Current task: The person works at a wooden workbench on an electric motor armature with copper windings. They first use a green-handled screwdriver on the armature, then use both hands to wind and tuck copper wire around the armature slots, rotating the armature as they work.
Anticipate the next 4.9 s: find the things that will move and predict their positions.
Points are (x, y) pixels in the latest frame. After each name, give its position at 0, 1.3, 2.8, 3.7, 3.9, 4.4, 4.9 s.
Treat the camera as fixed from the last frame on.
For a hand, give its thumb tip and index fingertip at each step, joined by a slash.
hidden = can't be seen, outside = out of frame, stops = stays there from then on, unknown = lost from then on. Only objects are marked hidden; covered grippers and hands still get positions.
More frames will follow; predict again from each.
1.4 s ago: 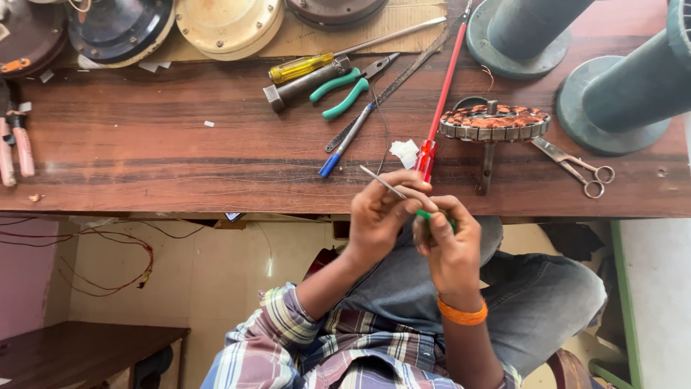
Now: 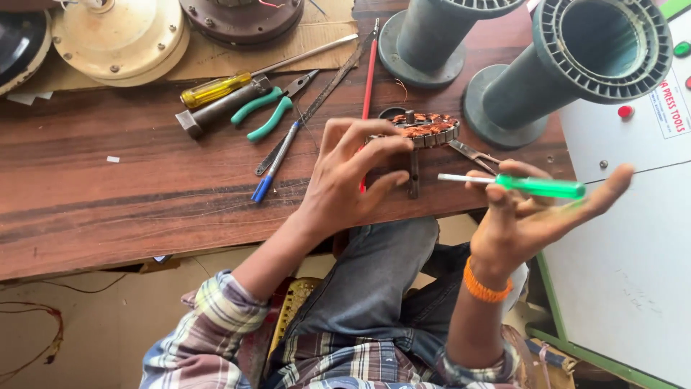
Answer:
green-handled screwdriver: (518, 185) (489, 188) (485, 186) (497, 132) (478, 133) (468, 150) (438, 104)
thin copper wire: hidden (190, 201) (190, 201) (190, 201) (190, 201) (190, 201) (295, 178)
left hand: (402, 177)/(404, 142) (429, 165)/(432, 125) (426, 158)/(434, 119) (427, 156)/(434, 123) (428, 155)/(434, 117) (332, 163)/(328, 147) (346, 166)/(353, 136)
right hand: (491, 183)/(617, 176) (456, 175)/(506, 149) (471, 184)/(484, 165) (465, 133)/(470, 127) (446, 134)/(456, 125) (473, 130)/(482, 138) (458, 172)/(452, 179)

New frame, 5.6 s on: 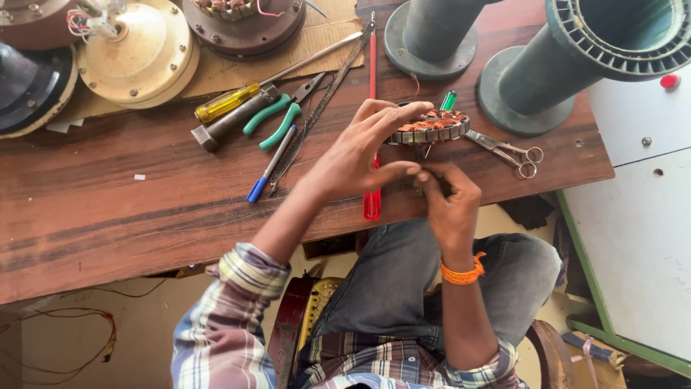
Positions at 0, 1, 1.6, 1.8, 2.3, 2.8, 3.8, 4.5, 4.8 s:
motor armature with copper windings: (425, 128) (433, 128) (439, 127) (424, 131) (432, 126) (442, 128) (442, 132) (432, 130) (433, 130)
thin copper wire: (425, 155) (425, 116) (441, 96) (433, 113) (410, 153) (456, 146) (436, 99) (413, 151) (418, 153)
left hand: (417, 167)/(426, 99) (433, 151)/(432, 120) (443, 108)/(449, 83) (430, 115)/(437, 113) (421, 126)/(432, 112) (446, 150)/(436, 116) (449, 113)/(453, 103) (426, 124)/(438, 113) (430, 123)/(440, 115)
right hand: (422, 171)/(421, 165) (451, 104)/(456, 101) (445, 88)/(457, 86) (444, 117)/(454, 115) (426, 155)/(432, 159) (492, 147)/(498, 146) (455, 94)/(468, 95) (426, 154)/(432, 154) (435, 156)/(439, 157)

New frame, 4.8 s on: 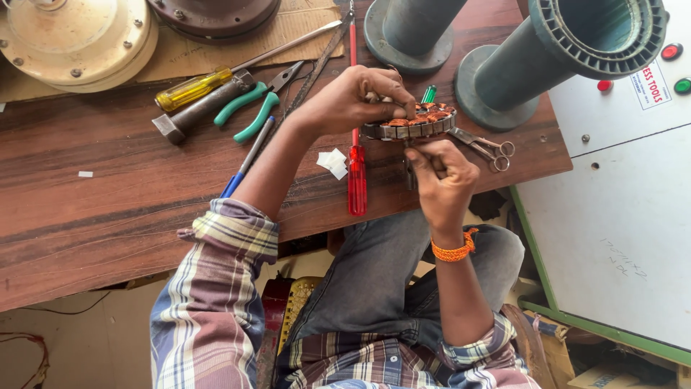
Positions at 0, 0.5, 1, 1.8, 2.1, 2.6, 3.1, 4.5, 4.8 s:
motor armature with copper windings: (410, 122) (427, 125) (420, 129) (410, 132) (417, 126) (425, 123) stops
thin copper wire: (407, 146) (462, 143) (438, 112) (418, 129) (416, 153) (450, 151) (431, 116) (416, 153) (455, 161)
left hand: (407, 115)/(417, 108) (432, 146)/(428, 117) (426, 149)/(421, 120) (414, 122)/(420, 116) (412, 124)/(423, 111) (433, 146)/(429, 115) (421, 146)/(422, 111) (419, 139)/(418, 112) (423, 150)/(418, 106)
right hand: (410, 149)/(415, 150) (471, 144)/(476, 142) (446, 106)/(451, 106) (421, 132)/(434, 129) (421, 153)/(428, 157) (457, 153)/(461, 151) (434, 113)/(439, 108) (412, 165)/(414, 168) (465, 162)/(467, 162)

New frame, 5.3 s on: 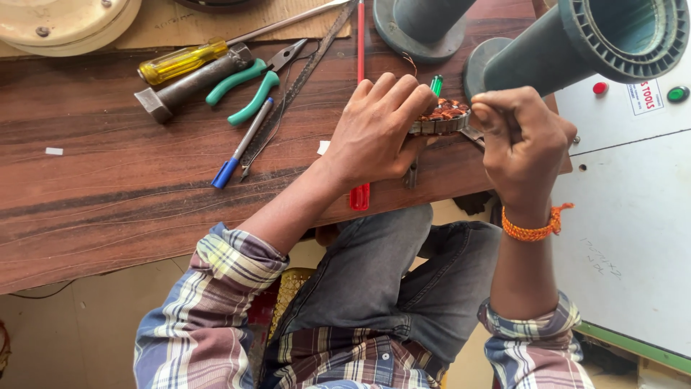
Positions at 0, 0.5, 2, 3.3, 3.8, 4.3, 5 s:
motor armature with copper windings: (432, 118) (426, 114) (426, 117) (424, 117) (415, 121) (410, 118) (425, 117)
thin copper wire: (469, 107) (430, 74) (415, 158) (430, 74) (440, 78) (425, 122) (415, 150)
left hand: (422, 139)/(426, 102) (447, 109)/(418, 88) (426, 154)/(440, 100) (434, 109)/(414, 54) (429, 95)/(436, 89) (412, 110)/(423, 100) (429, 112)/(425, 111)
right hand: (477, 99)/(484, 103) (442, 69)/(448, 66) (418, 155)/(421, 163) (436, 71)/(441, 68) (445, 73)/(452, 76) (430, 121)/(440, 120) (414, 157)/(420, 162)

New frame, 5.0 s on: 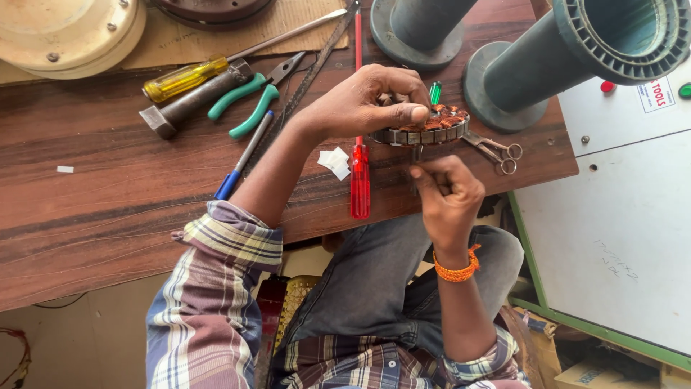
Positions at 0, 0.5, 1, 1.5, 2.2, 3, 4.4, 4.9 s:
motor armature with copper windings: (423, 125) (434, 129) (438, 128) (431, 133) (429, 125) (436, 128) (426, 125) (435, 129)
thin copper wire: (416, 158) (473, 147) (451, 95) (442, 92) (419, 157) (460, 103) (417, 156) (485, 156)
left hand: (427, 120)/(424, 119) (438, 153)/(436, 112) (442, 155)/(440, 104) (441, 111)/(442, 101) (428, 139)/(434, 111) (434, 151)/(432, 107) (421, 137)/(432, 112) (436, 153)/(435, 109)
right hand: (415, 164)/(421, 170) (477, 151)/(483, 153) (459, 92)/(464, 92) (445, 88)/(455, 88) (423, 162)/(426, 162) (466, 97)/(473, 100) (417, 162)/(419, 164) (490, 156)/(499, 156)

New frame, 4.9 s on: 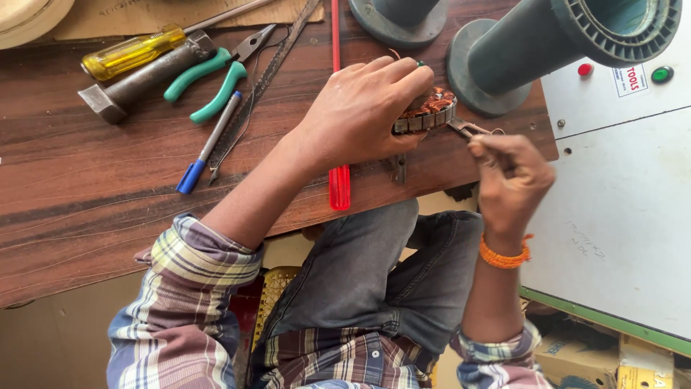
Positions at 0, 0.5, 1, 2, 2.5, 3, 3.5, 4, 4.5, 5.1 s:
motor armature with copper windings: (417, 111) (420, 112) (409, 120) (412, 112) (413, 114) (411, 121) (406, 110) (418, 112) (419, 116) (405, 123)
thin copper wire: (466, 139) (436, 73) (417, 80) (421, 153) (445, 93) (419, 68) (404, 134) (453, 145) (436, 88) (423, 100)
left hand: (418, 137)/(417, 89) (429, 139)/(413, 89) (419, 98)/(416, 94) (410, 143)/(403, 95) (408, 142)/(409, 93) (421, 99)/(422, 82) (405, 108)/(414, 95) (416, 139)/(415, 90) (419, 139)/(422, 87) (421, 110)/(421, 101)
right hand: (472, 139)/(481, 140) (440, 62)/(447, 64) (426, 78)/(430, 78) (426, 157)/(429, 158) (458, 96)/(460, 92) (424, 67)/(435, 65) (406, 135)/(420, 138) (460, 146)/(464, 147) (446, 84)/(450, 87) (425, 97)/(439, 99)

